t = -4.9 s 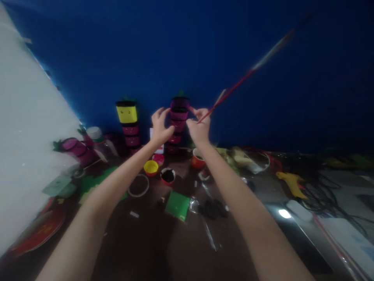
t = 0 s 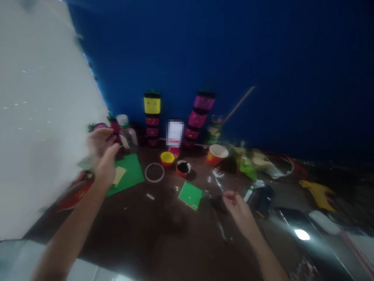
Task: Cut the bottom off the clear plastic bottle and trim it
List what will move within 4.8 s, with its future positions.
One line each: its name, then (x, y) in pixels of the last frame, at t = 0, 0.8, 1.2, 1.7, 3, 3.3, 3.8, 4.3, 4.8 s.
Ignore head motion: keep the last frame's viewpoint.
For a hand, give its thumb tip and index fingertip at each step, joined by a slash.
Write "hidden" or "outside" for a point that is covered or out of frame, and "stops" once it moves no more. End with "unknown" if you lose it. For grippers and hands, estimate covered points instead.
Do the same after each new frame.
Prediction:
red-handled paintbrush: (221, 187) (223, 188) (218, 183) (193, 162) (190, 156) stops
clear plastic bottle with white cap: (127, 136) (127, 134) (125, 140) (133, 157) (137, 156) (145, 159) (155, 166) (181, 197) (185, 196)
small green square sheet: (191, 195) (191, 195) (191, 195) (191, 195) (191, 195) (192, 194) (205, 182) stops
left hand: (109, 145)/(98, 130) (135, 141)/(126, 140) (134, 145)/(118, 137) (137, 162)/(123, 153) (140, 162)/(129, 152) (144, 165)/(138, 155) (149, 171)/(145, 160) (169, 199)/(173, 181) (165, 205)/(167, 175)
right hand: (223, 196)/(223, 194) (230, 193)/(224, 192) (226, 193)/(220, 186) (206, 169)/(201, 167) (202, 168)/(198, 163) (198, 208)/(194, 198) (205, 194)/(206, 179) (193, 205)/(191, 191) (204, 203)/(201, 189)

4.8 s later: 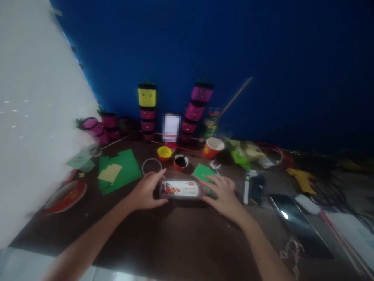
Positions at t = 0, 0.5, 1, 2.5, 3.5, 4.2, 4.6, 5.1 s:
left hand: (165, 200)/(166, 170) (165, 197)/(162, 170) (167, 203)/(167, 174) (170, 201)/(170, 177) (170, 201)/(169, 179) stops
right hand: (203, 195)/(199, 182) (214, 179)/(209, 175) (191, 188)/(185, 185) (173, 183)/(164, 177) (169, 191)/(164, 177) (170, 189)/(162, 180) (167, 192)/(170, 192) (172, 195)/(170, 189)

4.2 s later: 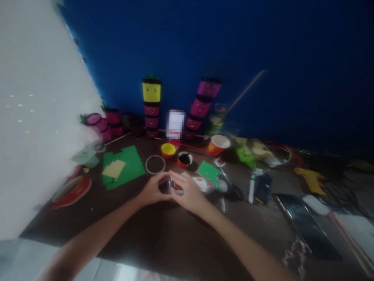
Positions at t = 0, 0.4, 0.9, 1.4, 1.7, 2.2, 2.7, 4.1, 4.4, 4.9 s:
right hand: (175, 186)/(167, 177) (172, 189)/(174, 189) (177, 193)/(174, 186) (180, 198)/(173, 187) (183, 189)/(177, 186) (175, 189)/(175, 193) (180, 195)/(173, 188) (176, 189)/(172, 188) (183, 182)/(178, 179) (177, 190)/(175, 193)

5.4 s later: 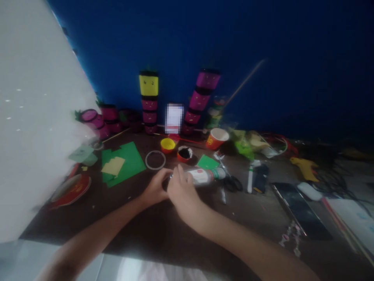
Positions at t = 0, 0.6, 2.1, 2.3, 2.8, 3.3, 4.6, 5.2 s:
clear plastic bottle with white cap: (194, 178) (192, 184) (186, 207) (185, 207) (186, 208) (188, 207) (190, 170) (174, 157)
left hand: (178, 193)/(175, 174) (177, 197)/(178, 174) (168, 188)/(181, 178) (165, 191)/(183, 182) (165, 191)/(182, 182) (167, 191)/(185, 182) (194, 185)/(205, 154) (189, 174)/(181, 133)
right hand: (176, 185)/(171, 176) (179, 182)/(173, 183) (176, 182)/(179, 187) (177, 180)/(178, 183) (172, 181)/(172, 184) (180, 172)/(179, 178) (208, 179)/(217, 194) (200, 170)/(209, 174)

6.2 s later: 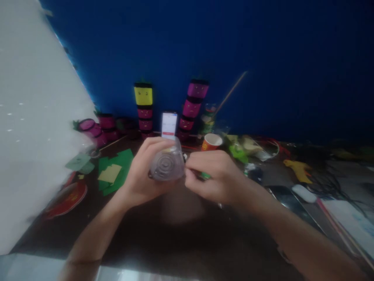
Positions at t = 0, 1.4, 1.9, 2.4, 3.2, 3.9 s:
clear plastic bottle with white cap: (168, 162) (204, 176) stops
left hand: (178, 173)/(175, 144) (202, 200)/(192, 176) (197, 194)/(192, 175) stops
right hand: (190, 168)/(197, 181) (205, 189)/(205, 195) (200, 187)/(197, 188) (191, 189)/(197, 187) (193, 188)/(193, 191) (202, 178)/(209, 179)

